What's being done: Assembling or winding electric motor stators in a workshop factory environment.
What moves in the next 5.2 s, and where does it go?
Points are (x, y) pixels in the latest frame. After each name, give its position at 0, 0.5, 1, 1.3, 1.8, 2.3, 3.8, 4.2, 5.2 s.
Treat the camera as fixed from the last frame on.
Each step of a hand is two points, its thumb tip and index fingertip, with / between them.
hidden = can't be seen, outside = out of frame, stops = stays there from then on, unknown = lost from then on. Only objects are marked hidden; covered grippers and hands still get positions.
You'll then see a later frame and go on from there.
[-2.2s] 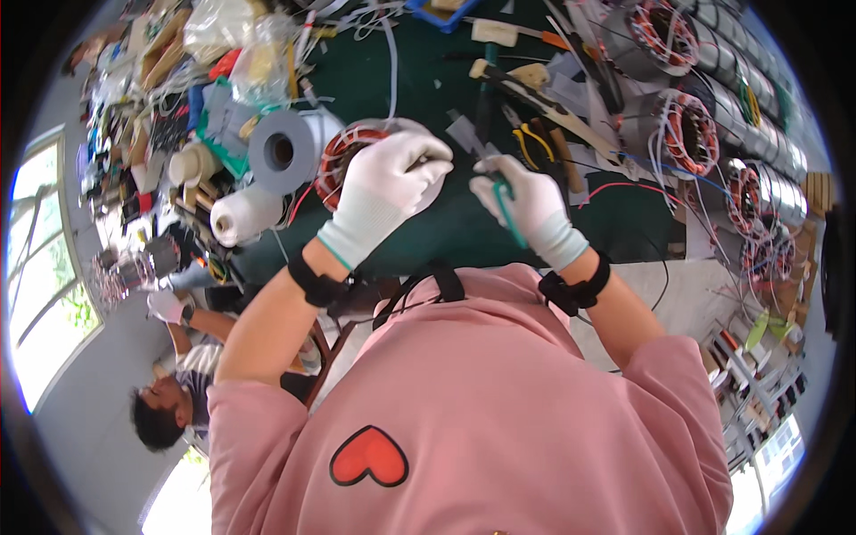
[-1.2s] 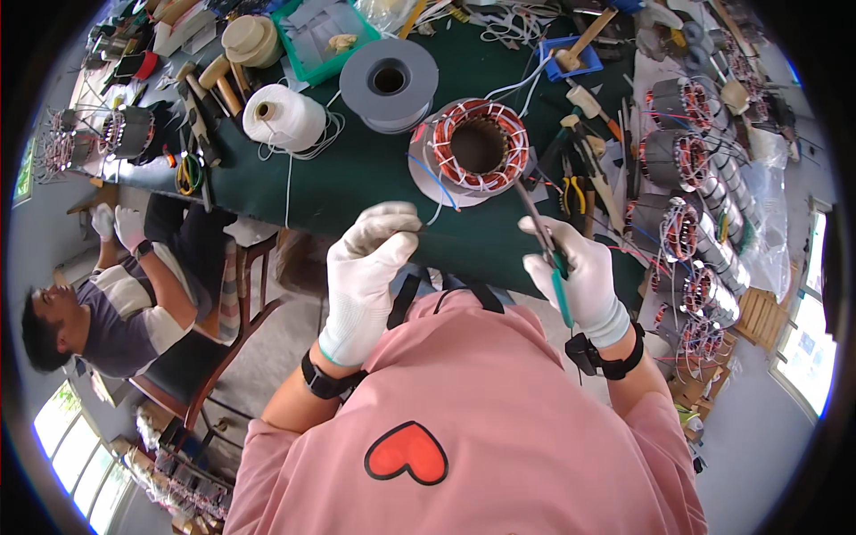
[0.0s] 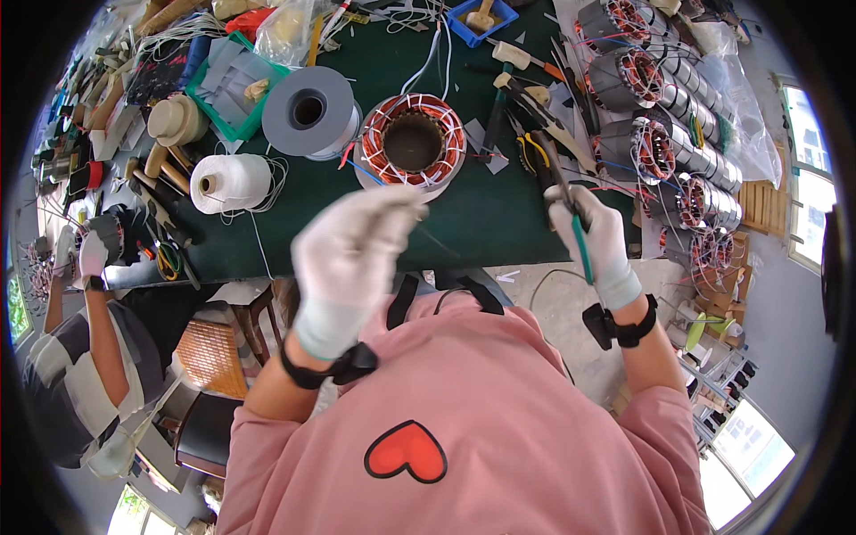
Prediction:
green-handled scissors: (570, 207) (561, 118) (582, 100) stops
large grey spool: (312, 114) (312, 114) (318, 109) (319, 112) (202, 137) hidden outside stops
left hand: (401, 210)/(414, 194) (246, 201)/(243, 160) (320, 154)/(316, 113) (323, 153)/(315, 127) (232, 196)/(192, 180) unknown
right hand: (551, 211)/(554, 201) (572, 138)/(589, 114) (473, 211)/(469, 176) (497, 157)/(495, 126) (518, 227)/(510, 211) (540, 215)/(535, 207) (527, 280)/(519, 277) (526, 276)/(520, 273) (527, 167)/(525, 136)

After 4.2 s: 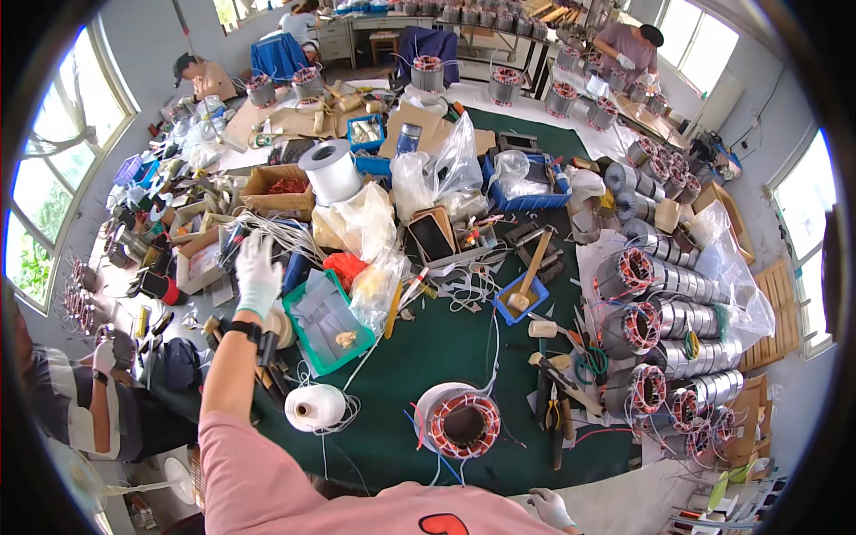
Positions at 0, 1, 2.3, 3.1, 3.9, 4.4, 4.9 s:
copper-wound stator: (459, 420) (459, 420) (459, 420) (468, 417) (377, 454) (385, 456) (385, 456)
left hand: (272, 265)/(264, 236) outside outside/(415, 531) (453, 413)/(441, 402) (342, 454)/(326, 441) (417, 452)/(410, 447) (633, 465)/(634, 464)
right hand: (536, 494)/(531, 491) (543, 411)/(543, 388) (487, 493)/(478, 480) (506, 409)/(494, 407) (399, 433)/(397, 440) (565, 476)/(560, 474) (624, 506)/(618, 504)

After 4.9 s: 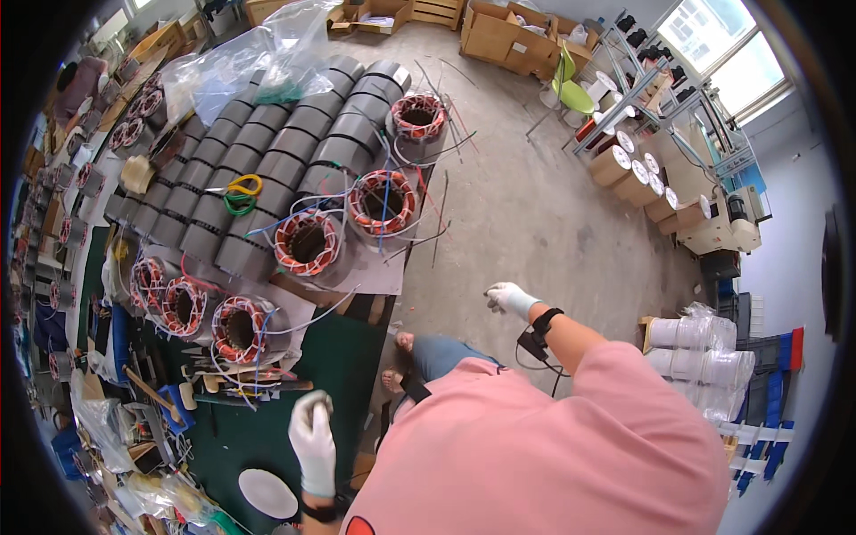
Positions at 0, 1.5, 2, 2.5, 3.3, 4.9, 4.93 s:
copper-wound stator: (417, 126) (464, 104) (517, 73) (369, 310) (268, 514) (247, 505) (247, 505)
left hand: (319, 405)/(323, 397) (450, 104)/(435, 109) (482, 73)/(467, 66) (341, 346)/(325, 355) (265, 529)/outside (302, 421)/(286, 401) (306, 423)/(292, 405)
right hand: (486, 294)/(483, 296) (487, 108)/(474, 122) (532, 108)/(513, 122) (381, 224)/(359, 255) (257, 467)/(264, 476) (425, 314)/(420, 319) (425, 316)/(421, 321)

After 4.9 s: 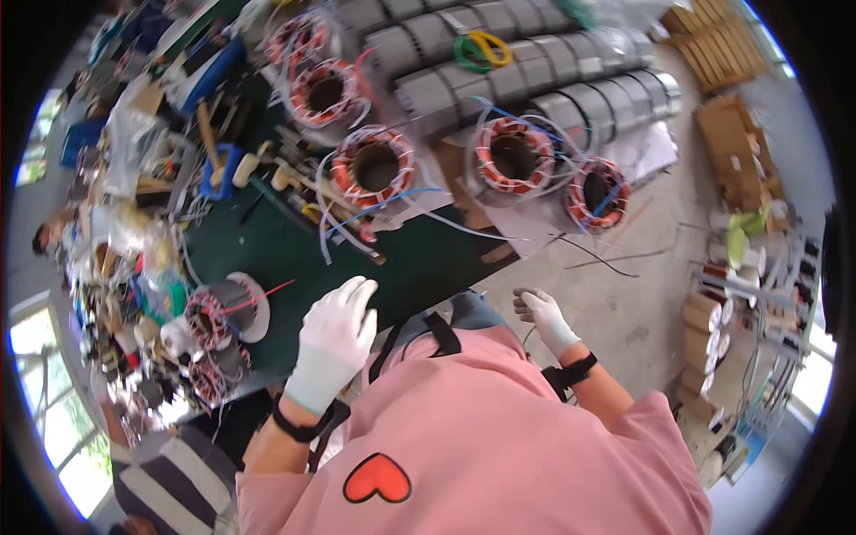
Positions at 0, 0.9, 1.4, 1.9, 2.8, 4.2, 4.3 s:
copper-wound stator: (597, 195) (597, 195) (597, 195) (597, 195) (595, 197) (320, 339) (311, 336)
left hand: (370, 315)/(370, 286) (303, 212)/(276, 197) (448, 343)/(449, 328) (462, 311)/(472, 302) (579, 201)/(557, 194) (318, 344)/(309, 342) (308, 342)/(298, 341)
right hand: (522, 294)/(512, 292) (329, 225)/(312, 205) (448, 331)/(434, 319) (554, 325)/(551, 318) (599, 188)/(580, 188) (382, 286)/(372, 292) (369, 283)/(361, 289)

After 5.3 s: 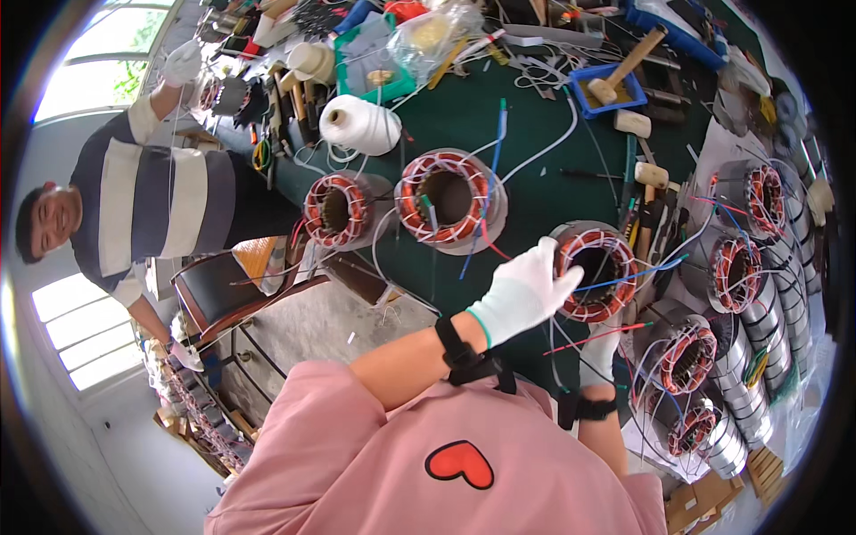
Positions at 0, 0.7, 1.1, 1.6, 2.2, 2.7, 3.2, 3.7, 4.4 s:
copper-wound stator: (344, 210) (344, 210) (344, 210) (344, 210) (344, 210) (344, 210) (344, 210) (361, 217) (324, 232)
left hand: (568, 278)/(555, 253) (318, 294)/(324, 288) (318, 303)/(325, 299) (340, 309)/(350, 307) (355, 329)/(358, 317) (327, 335)/(328, 326) (295, 203)/(298, 192) (344, 199)/(337, 189) (308, 222)/(316, 211)
right hand: (612, 305)/(613, 287) (498, 368)/(495, 358) (470, 364)/(471, 355) (588, 364)/(578, 357) (529, 348)/(523, 337) (461, 311)/(458, 305) (417, 274)/(422, 267) (431, 224)/(418, 217) (386, 220)/(380, 219)

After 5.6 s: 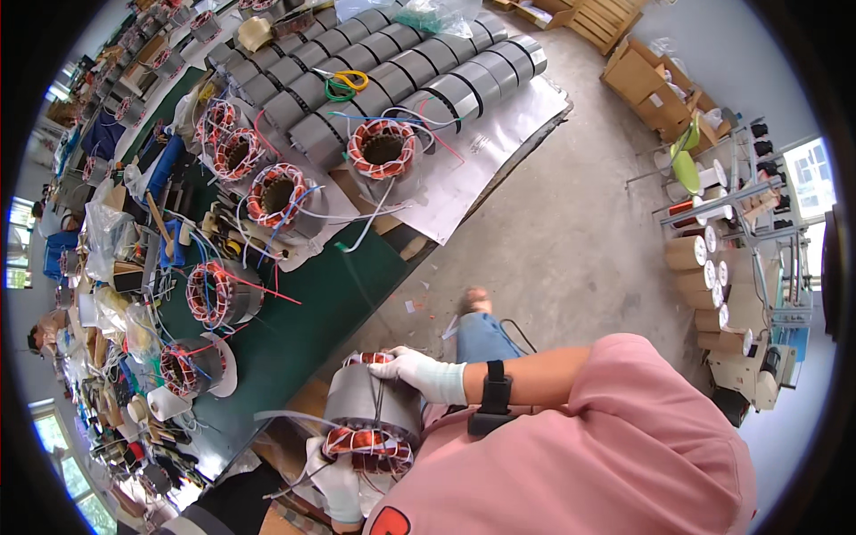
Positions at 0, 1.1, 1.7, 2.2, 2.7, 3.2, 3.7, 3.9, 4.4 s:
copper-wound stator: (373, 415) (510, 157) (506, 137) (506, 116) (508, 115) (507, 131) (501, 129) (500, 131) (503, 125)
left hand: (349, 441)/(340, 445) (491, 187)/(487, 188) (495, 162)/(493, 166) (488, 139)/(482, 147) (490, 133)/(484, 143) (492, 137)/(479, 144) (479, 134)/(469, 139) (481, 128)/(472, 140) (496, 140)/(482, 144)
right hand: (367, 365)/(370, 370) (494, 134)/(493, 144) (494, 127)/(491, 138) (501, 103)/(493, 114) (502, 102)/(488, 104) (508, 131)/(496, 147) (498, 122)/(481, 139) (501, 128)/(489, 144) (501, 121)/(484, 135)

